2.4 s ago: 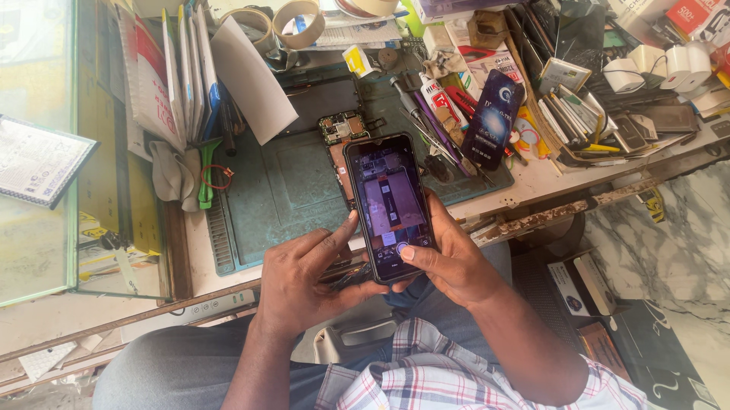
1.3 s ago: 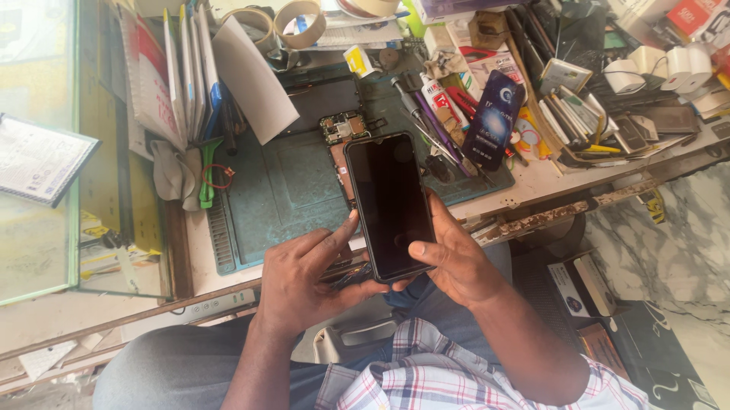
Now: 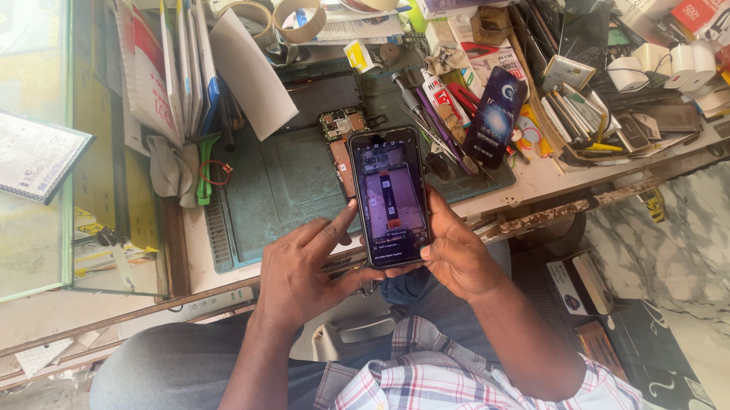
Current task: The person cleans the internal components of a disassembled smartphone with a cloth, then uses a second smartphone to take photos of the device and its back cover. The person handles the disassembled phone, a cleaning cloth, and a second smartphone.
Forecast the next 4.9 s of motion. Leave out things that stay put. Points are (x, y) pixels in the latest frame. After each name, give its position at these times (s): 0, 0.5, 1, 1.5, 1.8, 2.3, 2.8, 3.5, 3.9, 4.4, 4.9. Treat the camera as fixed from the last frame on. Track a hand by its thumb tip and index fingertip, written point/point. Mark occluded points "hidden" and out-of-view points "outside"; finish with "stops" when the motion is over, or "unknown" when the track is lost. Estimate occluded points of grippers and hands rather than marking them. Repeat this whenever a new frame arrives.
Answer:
black smartphone in a case: (390, 198) (391, 198) (436, 163) (631, 28) (615, 22) (601, 24) (587, 31) stops
disassembled phone with exposed circuit board: (344, 145) (344, 145) (344, 145) (344, 145) (344, 145) (344, 145) (344, 145) (337, 154) (335, 149) (289, 193) (287, 195)
left hand: (382, 281)/(353, 201) (383, 280)/(354, 200) (377, 268)/(350, 201) (369, 253)/(345, 202) (370, 250)/(349, 202) (372, 251)/(350, 206) (372, 245)/(349, 201) (355, 234)/(327, 186) (361, 234)/(335, 191) (296, 212)/(271, 182) (307, 211)/(288, 185)
right hand: (424, 251)/(408, 180) (424, 245)/(407, 182) (455, 175)/(436, 159) (651, 15)/(638, 21) outside/(634, 9) outside (433, 112)/(446, 72) (338, 184)/(366, 101) (343, 177)/(382, 79) (322, 232)/(323, 127) (328, 184)/(332, 132)

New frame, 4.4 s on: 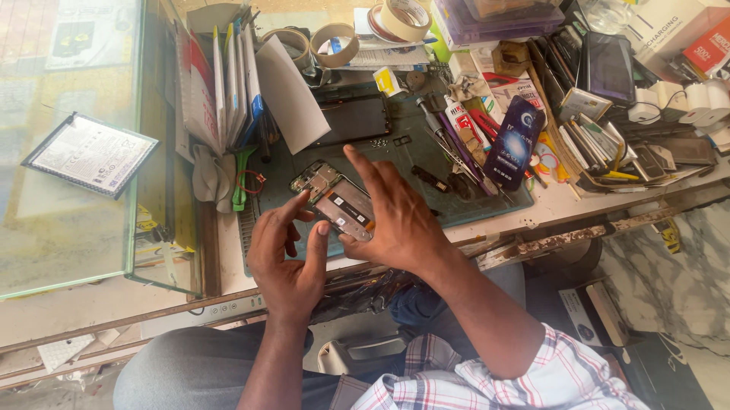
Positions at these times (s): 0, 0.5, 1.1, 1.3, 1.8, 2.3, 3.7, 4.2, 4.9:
disassembled phone with exposed circuit board: (336, 202) (335, 203) (318, 208) stops
dark blue phone back cover: (350, 118) (350, 118) (346, 117) (356, 105) (396, 138) (362, 203) (381, 187) (375, 183) (350, 192)
left hand: (327, 223)/(306, 193) (336, 223)/(321, 197) (344, 222)/(330, 200) (344, 222)/(330, 201) (348, 227)/(331, 194) (332, 227)/(288, 167) (358, 207)/(346, 173) (349, 202)/(342, 183) (327, 199)/(321, 178)
right hand: (346, 244)/(355, 145) (353, 199)/(359, 150) (371, 136)/(341, 78) (395, 125)/(364, 67) (419, 172)/(404, 104) (390, 240)/(379, 164) (428, 197)/(388, 174) (428, 181)/(390, 194) (380, 206)/(373, 193)

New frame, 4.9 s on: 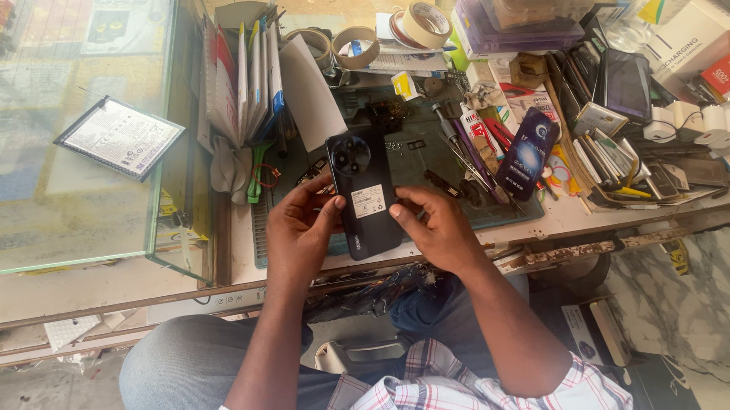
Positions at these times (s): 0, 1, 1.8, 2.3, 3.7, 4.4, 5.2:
black smartphone in a case: (625, 83) (627, 83) (670, 49) (594, 105) (475, 173) (463, 181) (402, 256)
dark blue phone back cover: (364, 192) (346, 191) (348, 191) (346, 193) (345, 194) (347, 192) (342, 164)
left hand: (341, 198)/(336, 178) (321, 196)/(317, 188) (322, 193)/(320, 186) (320, 197)/(318, 189) (317, 197)/(316, 188) (320, 195)/(319, 186) (319, 189)/(320, 179)
right hand: (393, 209)/(386, 195) (615, 89)/(679, 72) (635, 76)/(656, 65) (647, 142)/(568, 110) (487, 222)/(461, 158) (479, 226)/(447, 163) (431, 301)/(387, 219)

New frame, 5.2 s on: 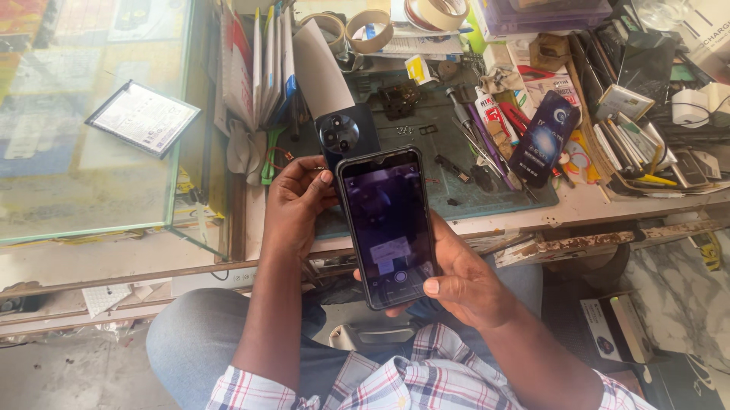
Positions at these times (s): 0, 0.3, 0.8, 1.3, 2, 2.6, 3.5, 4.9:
black smartphone in a case: (390, 229) (400, 260) (415, 299) (417, 292) (423, 285) (423, 284) (485, 193) (489, 186)
dark blue phone back cover: (352, 148) (355, 160) (356, 166) (355, 166) (354, 166) (355, 167) (352, 172) (355, 181)
right hand: (430, 280)/(393, 202) (446, 326)/(403, 229) (461, 388)/(417, 261) (444, 373)/(422, 258) (445, 365)/(423, 256) (444, 360)/(426, 252) (510, 253)/(488, 173) (504, 237)/(495, 168)

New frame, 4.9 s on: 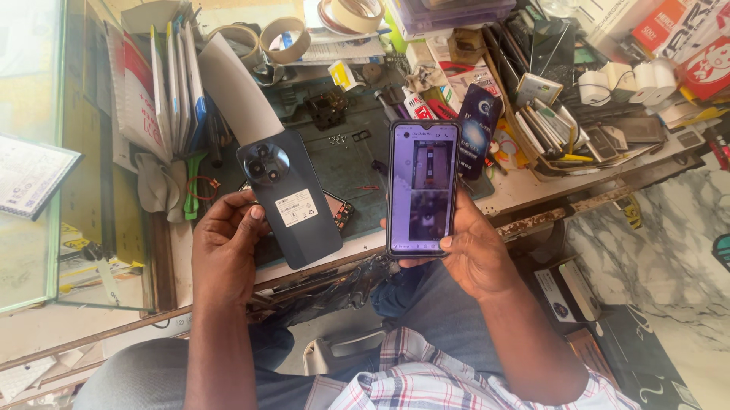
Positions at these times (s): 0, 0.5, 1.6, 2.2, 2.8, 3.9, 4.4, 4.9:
black smartphone in a case: (422, 189) (494, 139) (562, 52) stops
dark blue phone back cover: (291, 199) (290, 198) (289, 200) (296, 189) (358, 84) (314, 97) (309, 98) (306, 107)
left hand: (260, 208)/(258, 195) (258, 206)/(257, 195) (262, 205)/(263, 195) (280, 211)/(274, 201) (283, 214)/(280, 203) (291, 214)/(288, 206) (288, 213)/(286, 204) (271, 212)/(272, 202)
right hand: (441, 239)/(426, 169) (529, 141)/(489, 130) (573, 27)/(618, 12) (307, 255)/(322, 175) (392, 63)/(384, 67) (344, 113)/(343, 66) (343, 128)/(329, 66) (349, 139)/(334, 89)

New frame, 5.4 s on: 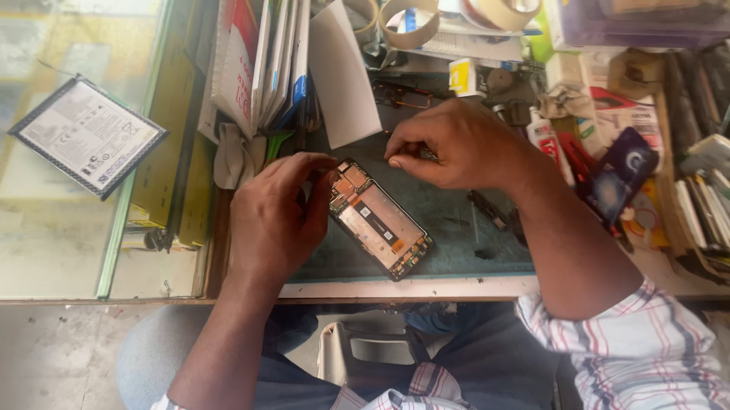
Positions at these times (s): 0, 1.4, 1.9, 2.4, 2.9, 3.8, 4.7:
disassembled phone with exposed circuit board: (376, 219) (365, 206) (370, 200) (348, 174) (341, 177) (337, 174) (345, 174)
left hand: (327, 176)/(330, 163) (372, 258)/(328, 167) (368, 249)/(303, 144) (306, 189)/(314, 174) (306, 185)/(317, 171) (340, 206)/(339, 183) (347, 213)/(346, 193)
right hand: (396, 164)/(396, 155) (380, 209)/(392, 195) (385, 193)/(384, 179) (381, 178)/(381, 159) (382, 173)/(381, 158) (370, 189)/(373, 179) (377, 195)/(381, 186)

